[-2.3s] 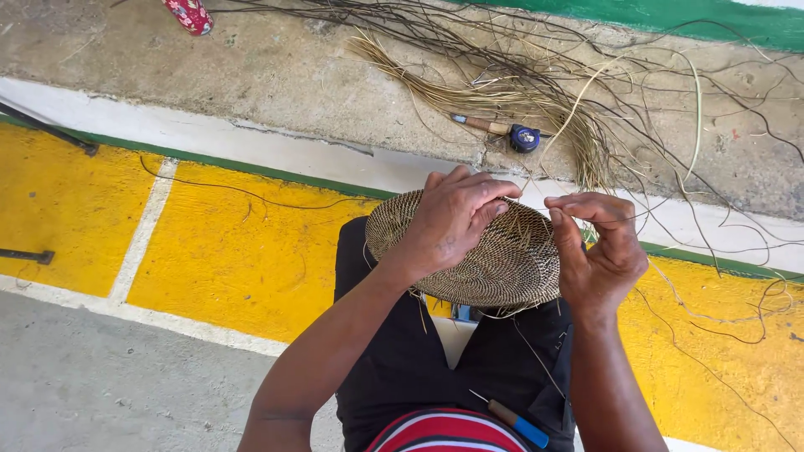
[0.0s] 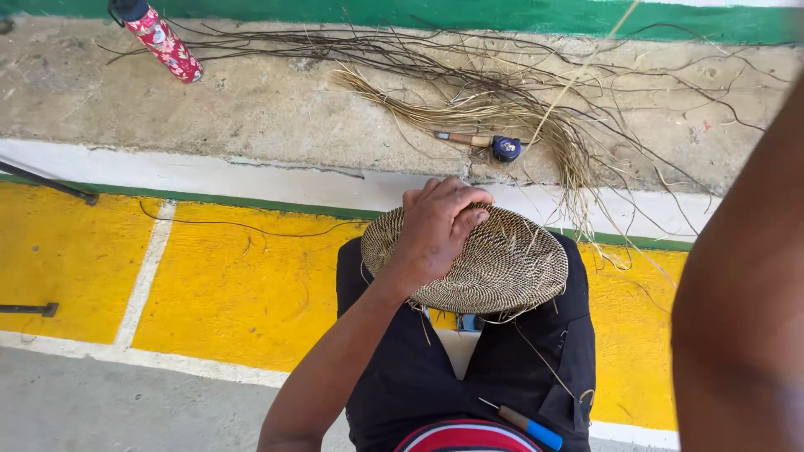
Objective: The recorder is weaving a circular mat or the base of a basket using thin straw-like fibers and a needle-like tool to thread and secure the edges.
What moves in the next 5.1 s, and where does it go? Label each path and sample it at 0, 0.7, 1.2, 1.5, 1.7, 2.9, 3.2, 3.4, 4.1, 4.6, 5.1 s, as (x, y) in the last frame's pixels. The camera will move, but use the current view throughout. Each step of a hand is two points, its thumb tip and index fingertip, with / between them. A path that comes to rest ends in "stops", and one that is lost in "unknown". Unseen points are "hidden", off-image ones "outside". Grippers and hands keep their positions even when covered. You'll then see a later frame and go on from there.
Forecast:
long pale weaving strand: hidden (531, 64) (516, 191) (513, 371) (531, 130) (577, 89) (552, 142) (562, 88) (576, 122) (575, 125) (509, 359)
left hand: (487, 214)/(490, 198) (490, 217)/(493, 196) (481, 222)/(501, 198) (473, 235)/(503, 219) (474, 238)/(507, 220) (497, 208)/(508, 177) (499, 209)/(510, 199) (499, 215)/(512, 200) (495, 223)/(514, 202) (495, 223)/(512, 202) (498, 229)/(522, 213)

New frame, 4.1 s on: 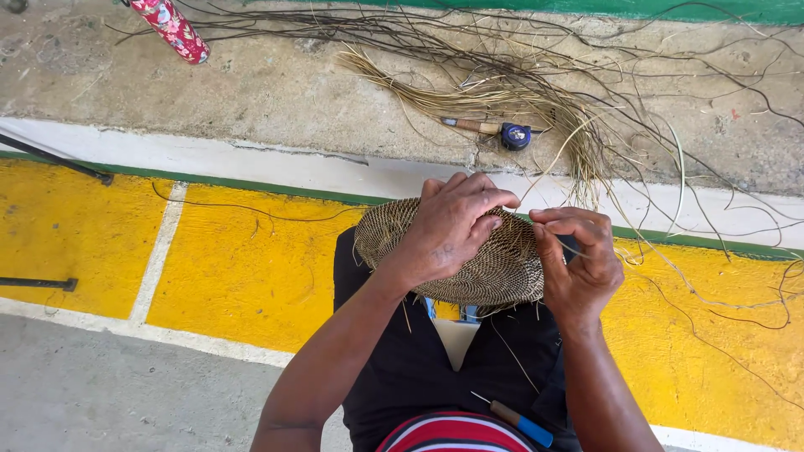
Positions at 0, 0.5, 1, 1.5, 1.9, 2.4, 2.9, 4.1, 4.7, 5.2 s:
round woven basket base: (455, 251) (456, 252) (464, 254) (465, 254) (467, 254) (466, 249) (468, 247) (466, 248) (464, 253) (471, 247)
long pale weaving strand: (583, 126) (583, 129) (508, 368) (504, 142) (595, 252) (534, 98) (606, 78) (519, 356) (554, 241) (538, 138)
left hand: (497, 228)/(517, 207) (498, 228)/(515, 207) (499, 235)/(525, 219) (504, 234)/(523, 224) (508, 236)/(530, 224) (506, 225)/(523, 215) (511, 216)/(521, 199) (507, 223)/(526, 204) (511, 226)/(527, 207) (514, 220)/(530, 206)
right hand: (534, 225)/(552, 226) (537, 230)/(556, 228) (532, 249)/(531, 225) (573, 86)/(558, 99) (541, 184)/(537, 193) outside (750, 63)/(730, 90) (526, 203)/(513, 195) (536, 176)/(520, 173) outside/(538, 1)

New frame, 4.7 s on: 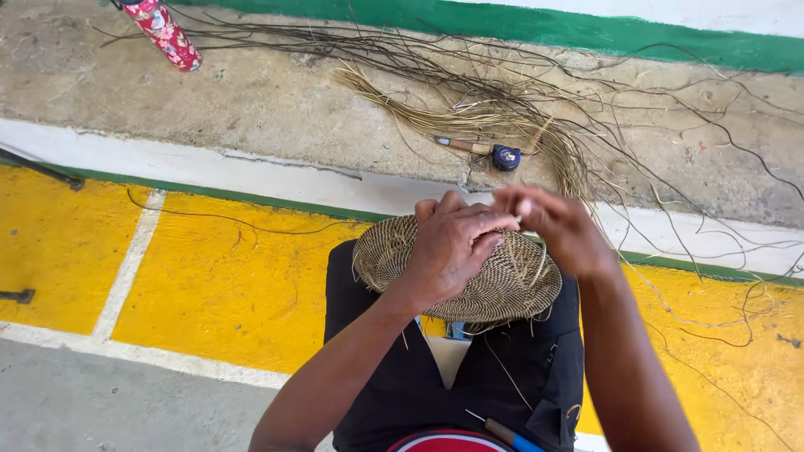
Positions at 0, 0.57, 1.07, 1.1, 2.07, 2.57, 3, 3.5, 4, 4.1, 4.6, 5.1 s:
long pale weaving strand: (541, 257) (524, 157) (671, 49) (689, 36) (558, 167) (617, 303) (578, 260) (532, 124) (704, 31) (531, 147) (581, 132) (592, 252)
left hand: (503, 242)/(519, 224) (506, 236)/(521, 224) (506, 230)/(508, 212) (506, 229)/(508, 211) (505, 233)/(516, 205) (505, 244)/(514, 224) (509, 246)/(520, 227) (506, 240)/(514, 224) (492, 215)/(504, 207) (493, 217)/(506, 208) (497, 226)/(512, 204) (498, 231)/(515, 214)
right hand: (525, 195)/(509, 191) (538, 21)/(526, 30) unknown

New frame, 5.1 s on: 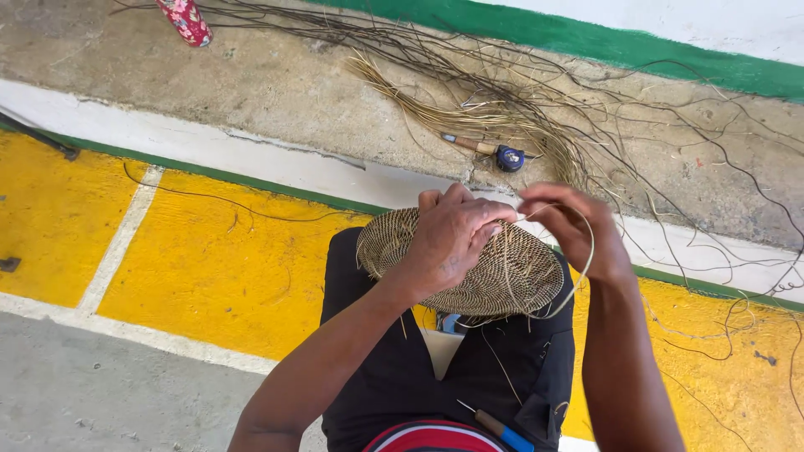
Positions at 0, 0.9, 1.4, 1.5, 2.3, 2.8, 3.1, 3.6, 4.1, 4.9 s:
long pale weaving strand: (588, 257) (530, 250) (516, 120) (528, 121) (534, 125) (558, 123) (546, 167) (501, 301) (514, 375) (518, 268)
left hand: (499, 230)/(518, 214) (508, 240)/(528, 223) (500, 220)/(514, 210) (501, 211)/(512, 176) (500, 226)/(506, 205) (502, 225)/(509, 203) (500, 227)/(515, 206) (489, 236)/(515, 218) (475, 249)/(511, 228) (488, 240)/(509, 226)
right hand: (529, 216)/(522, 203) (530, 201)/(523, 201) (530, 6)/(518, 17) outside (529, 221)/(541, 214) (523, 214)/(532, 209) (509, 226)/(518, 214) (523, 244)/(517, 225) (504, 232)/(491, 227) (496, 186)/(512, 204)

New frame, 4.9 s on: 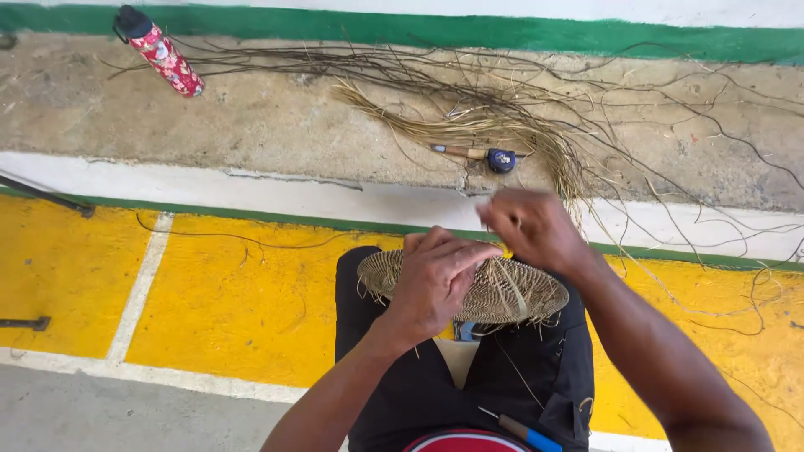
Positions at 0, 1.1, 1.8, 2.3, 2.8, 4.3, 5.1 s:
long pale weaving strand: (515, 289) (494, 208) (509, 208) (555, 212) (550, 233) (612, 300) (528, 181)
left hand: (480, 265)/(498, 249) (480, 257)/(472, 243) (511, 261)/(502, 243) (524, 256)/(518, 240) (498, 252)/(520, 240) (494, 253)/(519, 234) (489, 261)/(521, 252)
right hand: (483, 208)/(503, 223) (522, 269)/(518, 252) (534, 236)/(514, 240) (557, 199)/(560, 204) outside/(778, 290) (518, 255)/(532, 252) (532, 154)/(519, 159)

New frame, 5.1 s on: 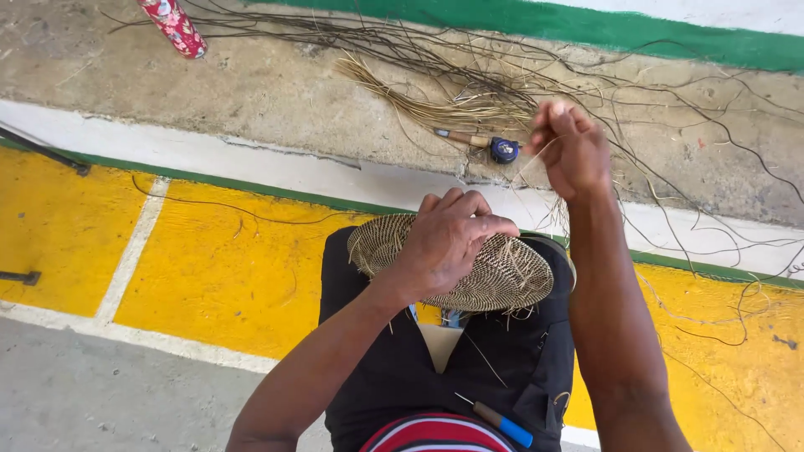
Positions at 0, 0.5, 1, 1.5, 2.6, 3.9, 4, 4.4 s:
long pale weaving strand: (530, 161) (520, 211) (585, 115) (555, 141) (512, 273) (539, 200) (534, 197) (543, 168)
left hand: (482, 240)/(515, 232) (492, 247)/(524, 237) (495, 223)/(508, 210) (493, 218)/(514, 207) (480, 244)/(509, 236) (485, 225)/(502, 218) stops
right hand: (538, 133)/(524, 138) (547, 130)/(533, 154) (601, 3)/(605, 30) (537, 230)/(564, 215) (513, 172)/(516, 181) (782, 85)/(763, 91) (717, 158)/(716, 153) (523, 239)/(538, 236)

